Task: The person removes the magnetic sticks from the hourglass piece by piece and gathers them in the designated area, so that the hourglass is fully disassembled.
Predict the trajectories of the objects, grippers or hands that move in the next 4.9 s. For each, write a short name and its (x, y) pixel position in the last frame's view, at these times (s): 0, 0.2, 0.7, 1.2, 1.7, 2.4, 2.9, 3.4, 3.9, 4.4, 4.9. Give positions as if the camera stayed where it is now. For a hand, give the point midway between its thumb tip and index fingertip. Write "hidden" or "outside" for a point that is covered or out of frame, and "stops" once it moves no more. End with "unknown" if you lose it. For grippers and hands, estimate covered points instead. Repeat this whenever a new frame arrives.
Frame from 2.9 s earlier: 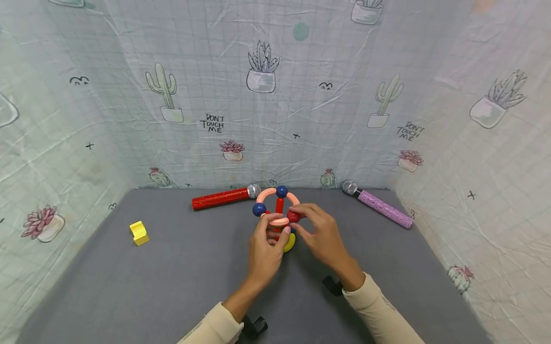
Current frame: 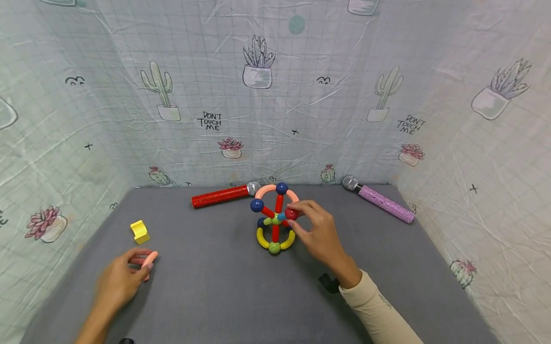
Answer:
pink curved magnetic stick: (147, 262) (141, 267) (138, 269) stops
red magnetic ball: (292, 213) (292, 213) (292, 213) (292, 213) (285, 216) (286, 214) (282, 209) (223, 193) (217, 205) (219, 209) (219, 210)
left hand: (150, 258) (144, 260) (152, 249) (239, 230) (289, 217) (288, 214) (284, 209) (226, 192) (218, 205) (218, 208) (230, 195)

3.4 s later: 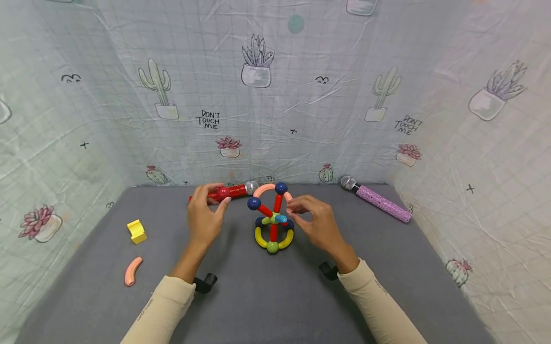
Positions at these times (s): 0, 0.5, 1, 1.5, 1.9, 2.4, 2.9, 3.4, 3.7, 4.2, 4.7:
red magnetic ball: (221, 193) (215, 205) (218, 208) stops
light blue magnetic stick: (282, 219) (282, 219) (282, 219) (282, 219) (281, 220) (280, 224) (285, 228) (327, 233) (351, 242) (369, 259) (372, 257)
left hand: (224, 192) (216, 205) (216, 207) (228, 194) (262, 189) (267, 190) stops
right hand: (286, 213) (286, 213) (286, 215) (286, 218) (283, 223) (277, 227) (283, 226) (327, 227) (350, 232) (364, 249) (333, 216)

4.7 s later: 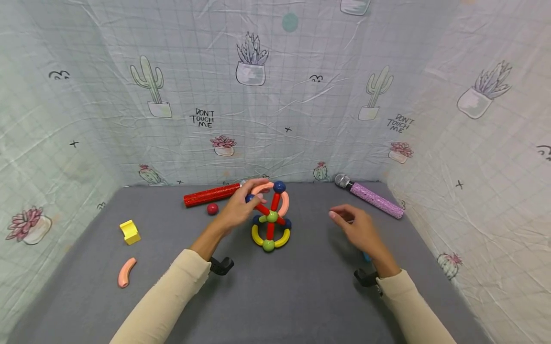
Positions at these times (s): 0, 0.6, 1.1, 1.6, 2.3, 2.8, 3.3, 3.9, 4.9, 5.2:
pink curved magnetic stick: (286, 203) (286, 203) (292, 204) (290, 208) (253, 230) (184, 252) (152, 265) hidden (157, 267) (157, 267)
left hand: (265, 188) (272, 185) (285, 202) (289, 206) (250, 234) (181, 253) (149, 267) (191, 236) (258, 199) (259, 200)
right hand: (328, 213) (287, 182) (284, 180) (283, 180) (283, 180) (283, 180) (282, 180) (276, 183) (272, 186) (272, 186)

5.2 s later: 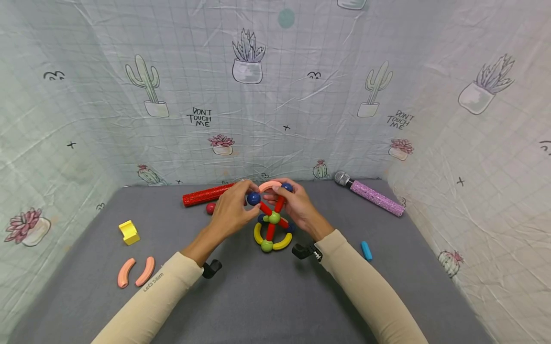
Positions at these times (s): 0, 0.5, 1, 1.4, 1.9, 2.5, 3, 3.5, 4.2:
pink curved magnetic stick: (269, 184) (269, 184) (269, 184) (269, 184) (269, 184) (269, 184) (269, 186) (270, 186) (225, 206)
dark blue magnetic ball: (253, 198) (254, 201) (219, 192) (203, 203) (199, 210) (201, 212) stops
left hand: (257, 199) (257, 201) (223, 193) (205, 202) (201, 210) (232, 189) (266, 188) (264, 184) (220, 193)

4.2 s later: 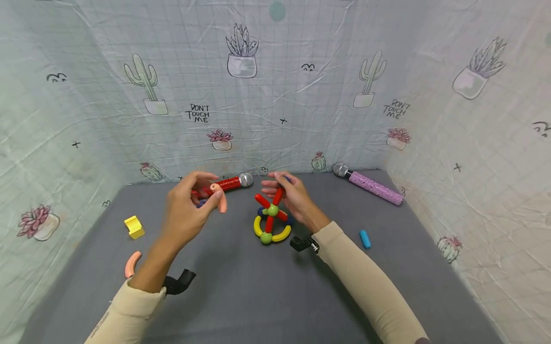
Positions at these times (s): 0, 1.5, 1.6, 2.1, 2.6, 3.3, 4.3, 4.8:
pink curved magnetic stick: (221, 197) (164, 271) stops
dark blue magnetic ball: (287, 179) (283, 181) (284, 180) (288, 181) (285, 182) (285, 182) (281, 178) (235, 174)
left hand: (216, 185) (260, 200) (269, 196) (277, 199) (276, 199) (273, 179) (281, 182) (236, 176)
right hand: (270, 174) (278, 176) (278, 178) (283, 182) (279, 182) (278, 185) stops

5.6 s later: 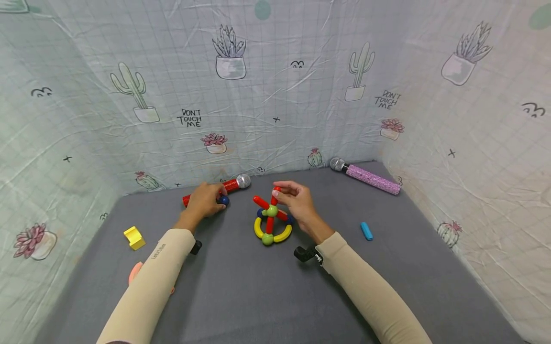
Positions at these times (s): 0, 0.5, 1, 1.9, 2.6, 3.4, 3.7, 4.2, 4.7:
red magnetic stick: (275, 196) (276, 196) (275, 195) (304, 193) (364, 211) (368, 222) (369, 227) stops
left hand: (223, 202) (226, 201) (257, 208) (270, 208) stops
right hand: (271, 189) (271, 193) (270, 196) (300, 196) (363, 215) (349, 210) (297, 202) (255, 201) (255, 197)

